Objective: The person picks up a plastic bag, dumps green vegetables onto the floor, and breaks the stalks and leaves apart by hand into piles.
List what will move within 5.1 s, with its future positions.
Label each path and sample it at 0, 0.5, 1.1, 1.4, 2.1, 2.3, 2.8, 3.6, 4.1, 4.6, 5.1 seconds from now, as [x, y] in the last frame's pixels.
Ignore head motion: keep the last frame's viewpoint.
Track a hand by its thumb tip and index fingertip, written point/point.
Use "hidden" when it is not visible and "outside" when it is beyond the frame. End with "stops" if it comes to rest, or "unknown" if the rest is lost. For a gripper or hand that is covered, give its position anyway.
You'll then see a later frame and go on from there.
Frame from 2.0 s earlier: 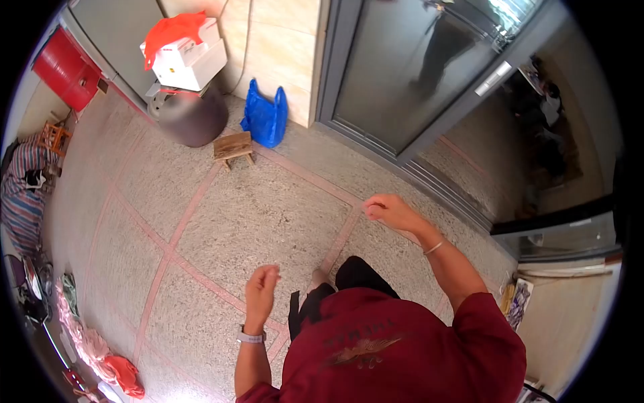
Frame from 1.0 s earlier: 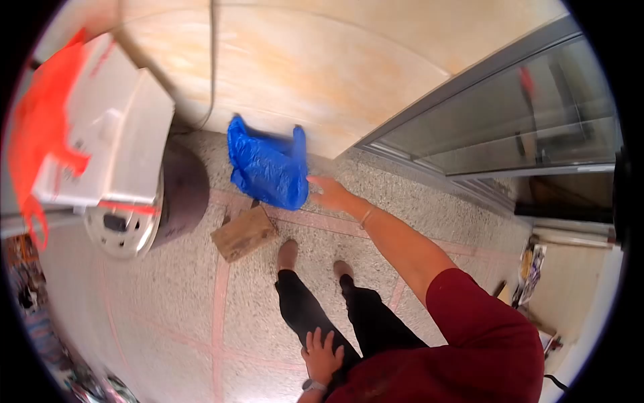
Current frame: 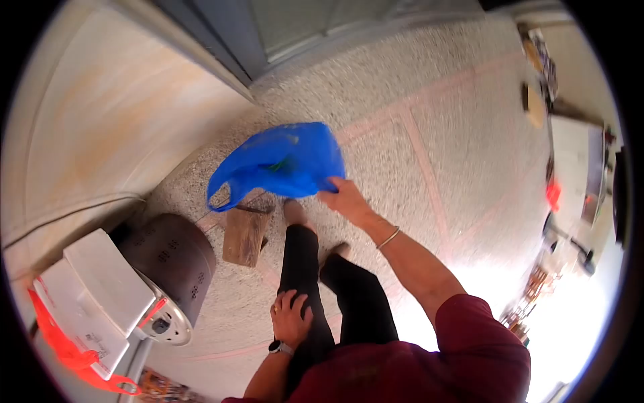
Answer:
blue plastic bag: [282, 163] [400, 182] [408, 193] [413, 197] [419, 214] [405, 208] [429, 248] [411, 241] [421, 244] [406, 235] [379, 225]
small wooden stool: [245, 237] [245, 218] [252, 239] [255, 247] hidden hidden hidden hidden hidden hidden hidden
bunch of green vegetable stalks: [282, 164] [427, 198] [435, 200] [441, 207] [442, 233] [420, 227] hidden hidden hidden hidden hidden
left hand: [310, 309]/[305, 297] [282, 241]/[280, 234] [258, 200]/[257, 192] [270, 187]/[269, 180] [395, 157]/[397, 152] [411, 167]/[413, 162] [428, 261]/[432, 259] [400, 239]/[390, 243] [394, 239]/[392, 248] [415, 214]/[411, 217] [416, 240]/[411, 236]
right hand: [318, 195]/[319, 186] [441, 222]/[437, 216] [443, 226]/[442, 224] [447, 232]/[448, 228] [443, 248]/[448, 244] [445, 263]/[444, 262] [435, 263]/[447, 261] [448, 286]/[450, 284] [450, 294]/[451, 291] [430, 284]/[434, 284] [400, 245]/[405, 243]

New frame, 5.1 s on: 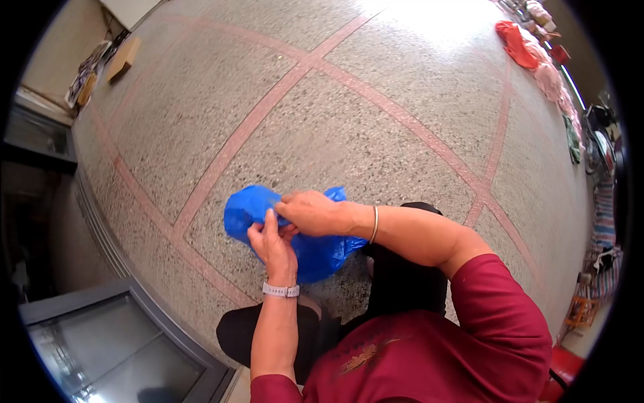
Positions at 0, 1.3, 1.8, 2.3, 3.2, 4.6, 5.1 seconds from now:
blue plastic bag: [297, 237] [251, 230] [223, 240] [299, 142] [379, 97] stops
green vegetable stalk: hidden hidden hidden hidden [304, 202] [270, 215] [256, 215]
left hand: [265, 211]/[269, 215] [179, 242]/[179, 233] [112, 252]/[116, 241] [157, 220]/[153, 204] [202, 222]/[203, 214] [268, 223]/[272, 214] [261, 219]/[263, 209]
right hand: [294, 222]/[288, 214] [323, 182]/[306, 180] [347, 146]/[306, 135] [410, 62]/[386, 46] [307, 197]/[315, 196] [286, 242]/[290, 232] [290, 221]/[294, 207]

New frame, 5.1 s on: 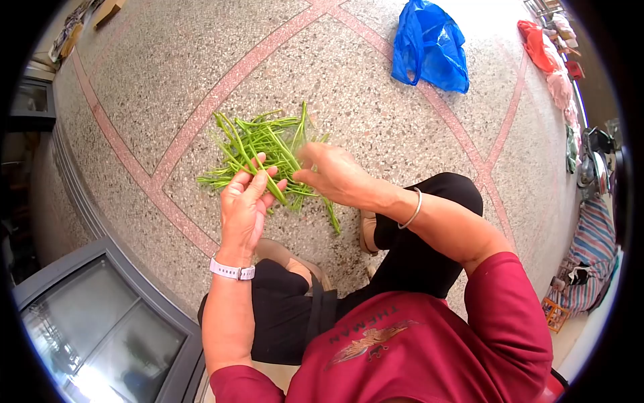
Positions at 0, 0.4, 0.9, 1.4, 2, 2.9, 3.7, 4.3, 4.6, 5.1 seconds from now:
green vegetable stalk: [257, 166] [265, 150] [235, 151] [281, 144] [268, 153] [272, 159] [290, 163] [266, 200] [250, 224] [239, 219]
green vegetable stalk: [332, 215] [332, 215] [332, 215] [332, 215] [332, 215] [332, 215] [332, 215] [332, 215] [332, 215] [330, 199]
left hand: [264, 171]/[265, 158] [269, 159]/[271, 152] [238, 154]/[244, 150] [277, 158]/[287, 155] [269, 159]/[266, 161] [260, 160]/[272, 157] [287, 165]/[296, 172] [264, 197]/[264, 188] [248, 214]/[247, 205] [263, 217]/[258, 207]
right hand: [299, 176]/[303, 159] [295, 168]/[295, 164] [290, 244]/[300, 232] [283, 159]/[287, 152] [282, 176]/[286, 161] [294, 161]/[292, 162] [289, 156]/[289, 153] [347, 156]/[352, 161] [360, 152]/[366, 144] [334, 199]/[338, 201]

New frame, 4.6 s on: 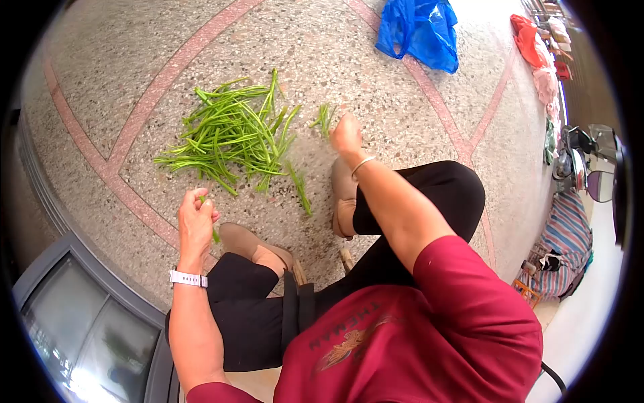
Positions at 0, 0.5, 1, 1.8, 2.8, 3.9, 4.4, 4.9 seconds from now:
green vegetable stalk: [209, 217] [198, 203] [188, 189] stops
green vegetable stalk: [300, 188] [303, 182] [238, 197] [196, 202] [172, 209] [251, 213] [207, 198] [267, 197]
left hand: [208, 202]/[207, 191] [225, 205]/[220, 192] [261, 203]/[262, 197] [212, 165]/[226, 168] [162, 167]/[182, 175] [261, 188]/[268, 187] [209, 167]/[224, 172] [268, 192]/[276, 200]
right hand: [336, 127]/[343, 119] [306, 178]/[310, 180] [255, 181]/[258, 186] [261, 248]/[261, 246] [270, 216]/[264, 204] [257, 174]/[260, 172] [256, 287]/[249, 289] [265, 178]/[265, 180]

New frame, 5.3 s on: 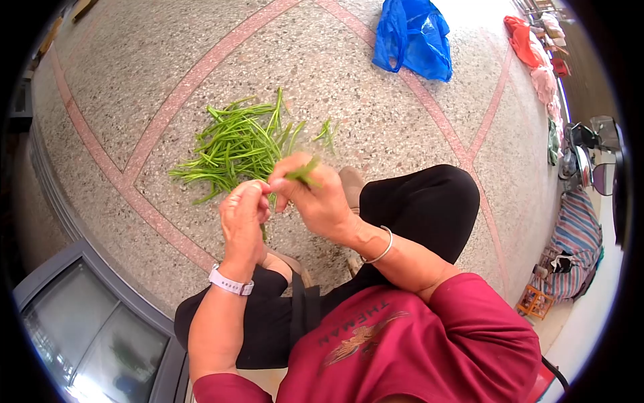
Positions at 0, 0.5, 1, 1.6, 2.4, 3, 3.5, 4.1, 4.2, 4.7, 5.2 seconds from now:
green vegetable stalk: [267, 196] [213, 232] [194, 221] stops
green vegetable stalk: hidden hidden [275, 160] [227, 167] [218, 179] [253, 183] [231, 180] [267, 180] [268, 180] [247, 208] hidden
left hand: [258, 183]/[271, 190] [209, 216]/[204, 208] [232, 197]/[230, 190] [245, 180]/[250, 181] [224, 180]/[229, 176] [254, 182]/[258, 185] [230, 176]/[234, 174] [268, 188]/[274, 197] [272, 190]/[272, 196] [254, 224]/[252, 222] [225, 211]/[217, 186]
right hand: [274, 181]/[277, 181] [332, 136]/[336, 144] [277, 159]/[279, 164] [249, 193]/[257, 189] [261, 243]/[261, 246] [257, 170]/[263, 170] [260, 257]/[255, 259] [266, 177]/[269, 179] [269, 179]/[270, 180] [319, 133]/[322, 139] [313, 146]/[309, 138]

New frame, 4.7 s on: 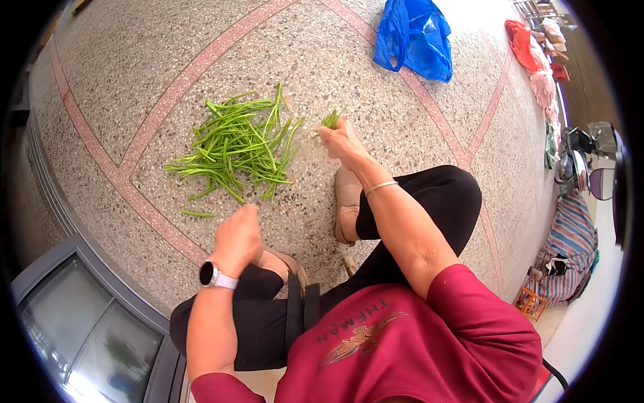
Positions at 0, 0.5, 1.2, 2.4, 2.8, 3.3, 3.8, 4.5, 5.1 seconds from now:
green vegetable stalk: [292, 139] [292, 139] [289, 137] [223, 174] [182, 178] [256, 196] [254, 170] [216, 188] hidden
left hand: [251, 221]/[249, 219] [223, 207]/[215, 181] [267, 200]/[262, 187] [206, 175]/[215, 165] [169, 171]/[177, 165] [257, 187]/[268, 191] [255, 187]/[259, 191] [221, 192]/[222, 185] [211, 218]/[201, 191]
right hand: [319, 129]/[322, 135] [313, 142]/[308, 134] [294, 128]/[298, 131] [243, 191]/[246, 198] [271, 312]/[265, 312] [258, 181]/[257, 177] [257, 171]/[262, 173] [310, 107]/[314, 116] [317, 146]/[312, 142]

